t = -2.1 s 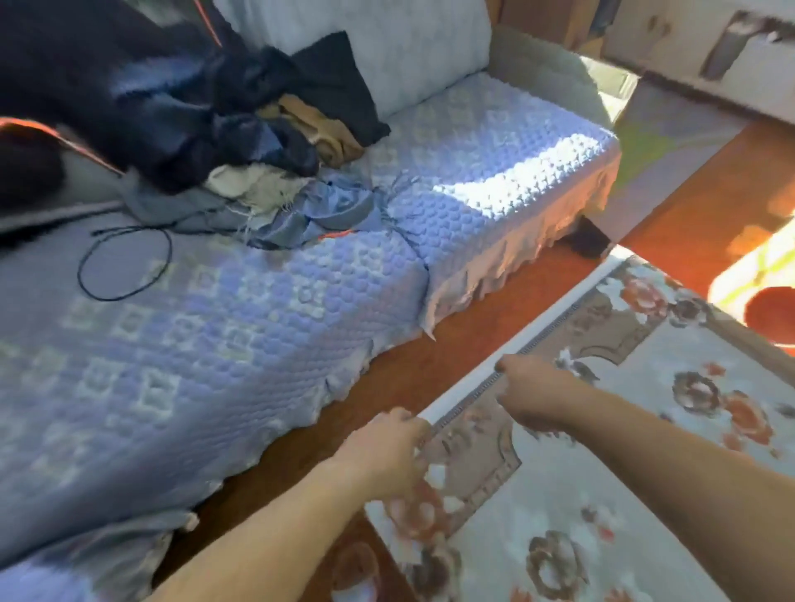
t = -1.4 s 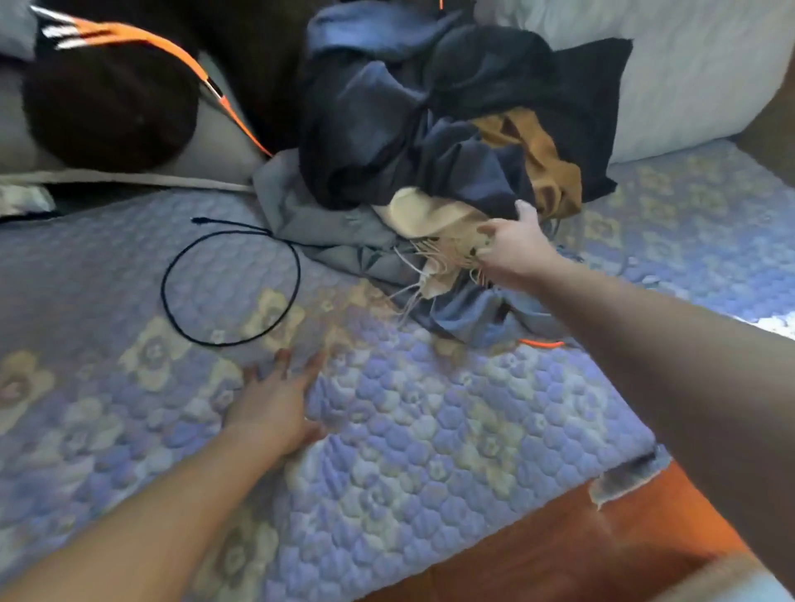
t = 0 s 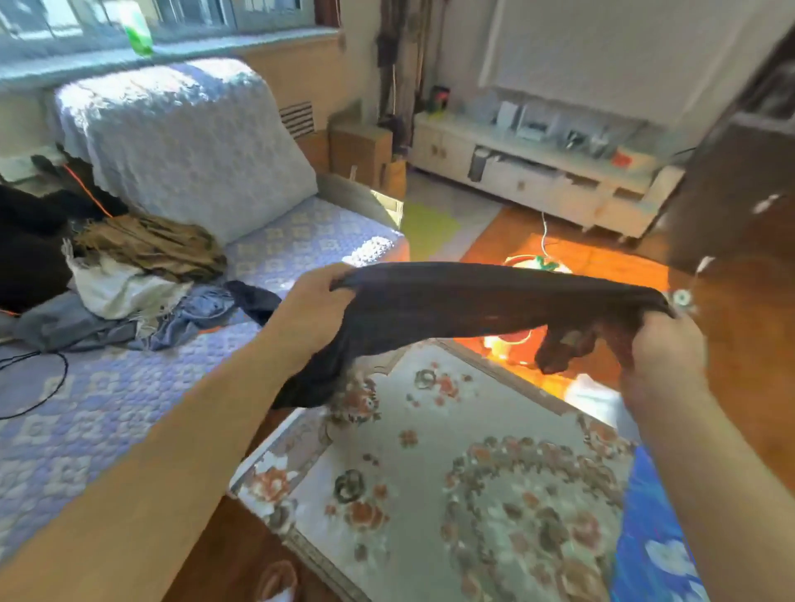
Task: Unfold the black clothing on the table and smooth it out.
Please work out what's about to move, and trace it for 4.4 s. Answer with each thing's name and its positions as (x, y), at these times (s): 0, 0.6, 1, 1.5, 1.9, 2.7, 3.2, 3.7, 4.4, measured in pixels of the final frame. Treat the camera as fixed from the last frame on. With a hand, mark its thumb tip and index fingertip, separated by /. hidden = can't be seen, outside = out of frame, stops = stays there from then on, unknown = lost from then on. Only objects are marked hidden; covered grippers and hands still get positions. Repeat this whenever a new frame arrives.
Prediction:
large black cloth garment: (466, 304) (585, 505) outside (647, 539) (592, 565) outside outside outside outside
left hand: (349, 284)/(368, 290) (618, 453)/(619, 432) outside/(646, 593) (565, 540)/(510, 482) (520, 473)/(510, 472) outside outside (625, 523)/(639, 533) outside
right hand: (634, 313)/(631, 290) (782, 557)/(770, 547) outside outside outside outside outside outside outside

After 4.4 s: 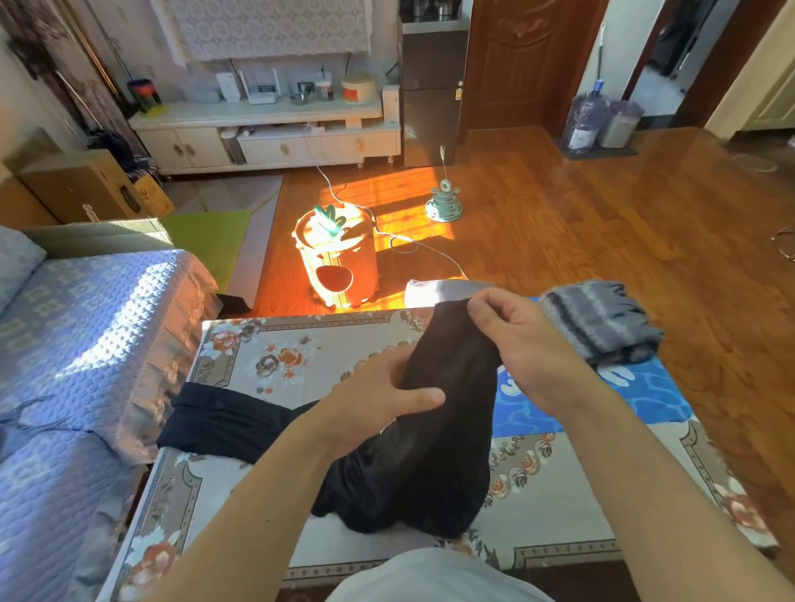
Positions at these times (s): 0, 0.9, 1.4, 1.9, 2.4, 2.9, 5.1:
large black cloth garment: (397, 453) (419, 479) (436, 458) (420, 432) (409, 424) (426, 413) (234, 103)
left hand: (448, 387)/(449, 359) (453, 431)/(444, 399) (436, 429)/(433, 442) (445, 394)/(445, 368) (392, 340)/(421, 329) (351, 393)/(356, 413) unknown
right hand: (467, 300)/(459, 322) (548, 258)/(527, 281) (639, 233)/(626, 236) (493, 338)/(470, 336) (461, 354)/(451, 274) (532, 270)/(531, 296) outside

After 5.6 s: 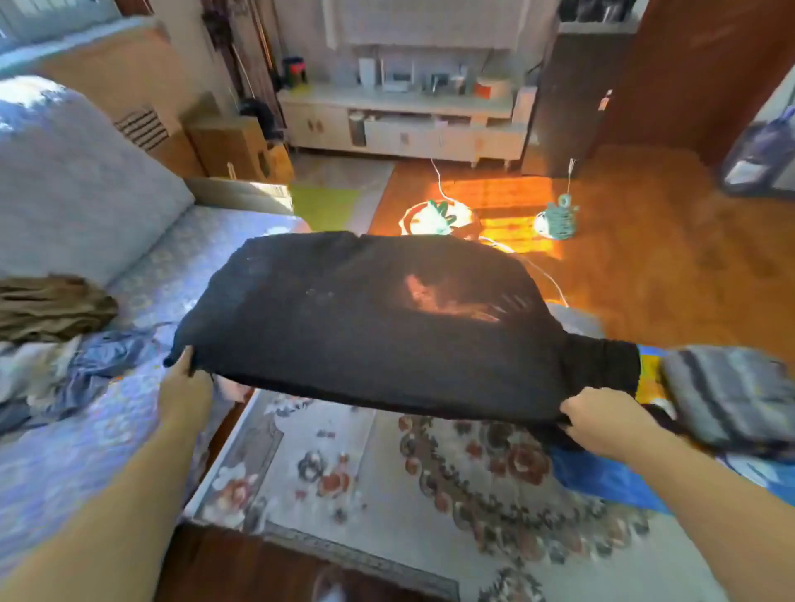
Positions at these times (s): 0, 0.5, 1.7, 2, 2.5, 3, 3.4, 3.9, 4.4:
large black cloth garment: (385, 323) (385, 407) (486, 444) (513, 455) (539, 469) (566, 433) (613, 432) (709, 444) (670, 433)
left hand: (205, 375)/(195, 352) (216, 514)/(195, 498) outside/(472, 576) outside/(485, 579) outside (655, 493)/(643, 475) (612, 490)/(615, 511) (656, 538)/(685, 484) (704, 496)/(701, 499)
right hand: (560, 420)/(572, 418) (527, 532)/(516, 539) outside outside outside outside outside outside outside

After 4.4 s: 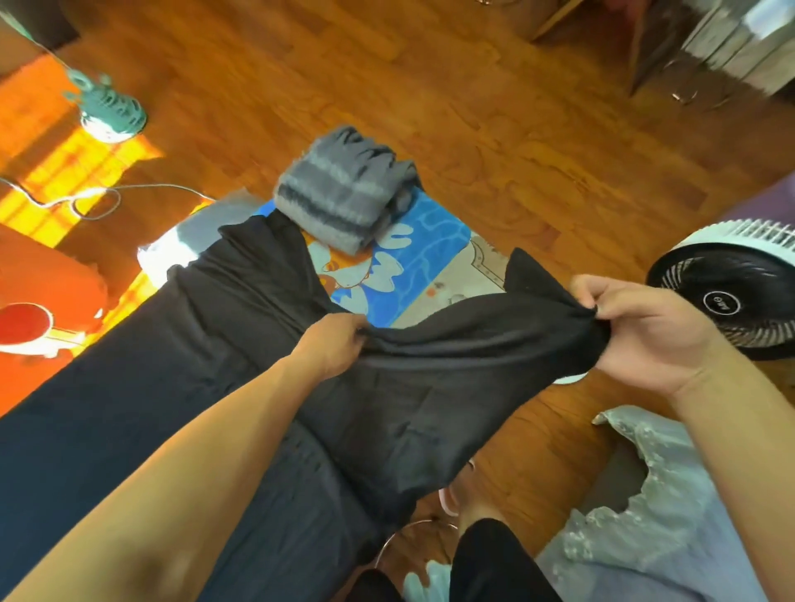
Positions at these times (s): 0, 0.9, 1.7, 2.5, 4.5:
large black cloth garment: (255, 360) (255, 430) (439, 229) (212, 380) (198, 433)
left hand: (358, 335)/(360, 337) (196, 310)/(196, 312) (430, 74)/outside (491, 264)/(450, 239) (379, 386)/(397, 375)
right hand: (583, 312)/(592, 311) (467, 367)/(467, 361) (605, 156)/(606, 173) (392, 158)/(387, 157) (556, 176)/(558, 191)

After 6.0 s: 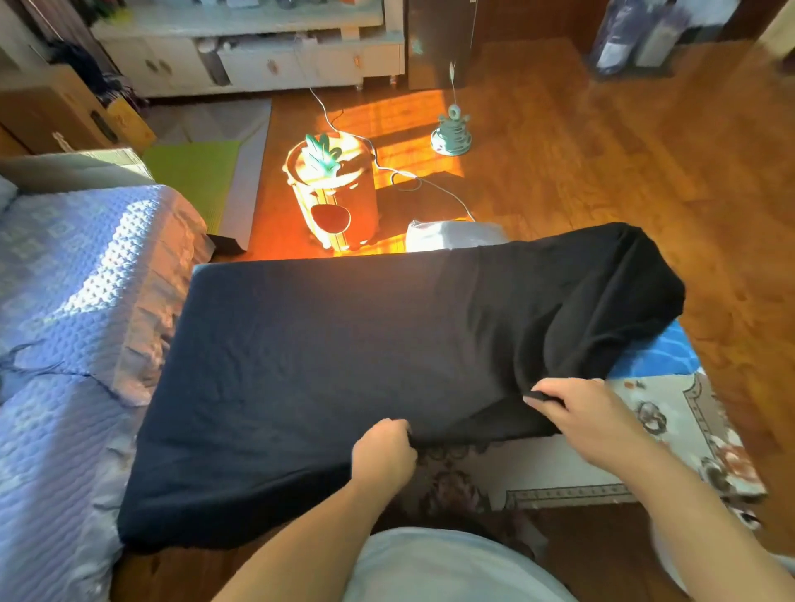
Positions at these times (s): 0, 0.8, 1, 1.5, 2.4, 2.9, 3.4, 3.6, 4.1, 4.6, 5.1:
large black cloth garment: (385, 348) (422, 327) (431, 335) (439, 359) (442, 329) (447, 341) (442, 343) (444, 345) (422, 350) (416, 394) (403, 481)
left hand: (404, 445)/(409, 438) (413, 424)/(420, 399) (344, 434)/(347, 433) (282, 427)/(304, 426) (368, 428)/(374, 415) (232, 362)/(228, 355) (276, 444)/(279, 449) (215, 457)/(217, 447) (329, 437)/(326, 438) (305, 439)/(303, 452) (236, 399)/(241, 397)
right hand: (528, 397)/(546, 413) (442, 410)/(426, 390) (507, 407)/(489, 408) (611, 403)/(597, 373) (377, 382)/(389, 384) (483, 376)/(452, 388) (533, 383)/(517, 384) (488, 418)/(471, 418) (376, 468)/(376, 454) (441, 470)/(418, 465) (384, 458)/(371, 456)

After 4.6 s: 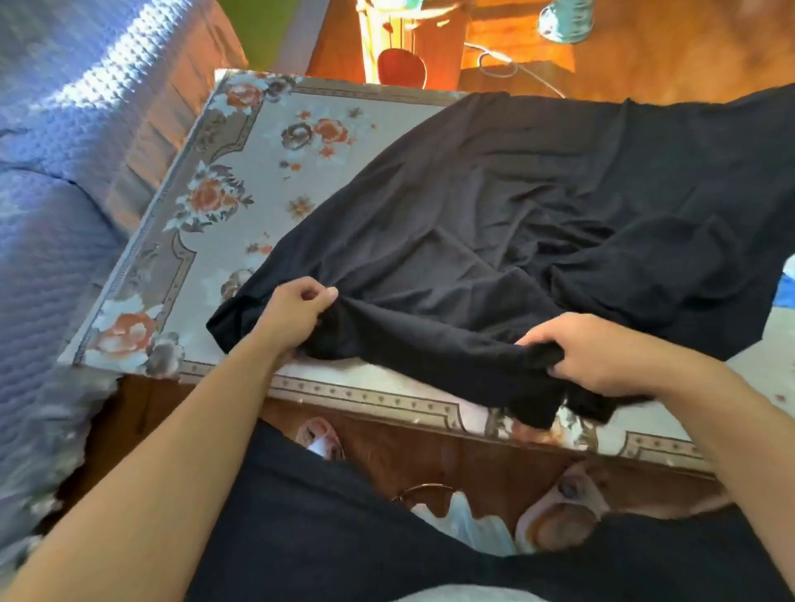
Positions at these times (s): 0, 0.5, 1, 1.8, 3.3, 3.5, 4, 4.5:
large black cloth garment: (534, 242) (603, 289) outside (773, 247) (648, 272) (547, 288) (532, 306) (469, 275)
left hand: (336, 290)/(330, 307) outside/(231, 22) (430, 188)/(448, 187) (423, 255)/(428, 200) (3, 179)/outside outside outside unknown
right hand: (552, 368)/(510, 355) (673, 114)/(626, 98) (571, 195)/(547, 188) (468, 217)/(478, 241) (372, 332)/(367, 276) (242, 328)/(238, 200) (235, 292)/(177, 214) (415, 155)/(411, 145)

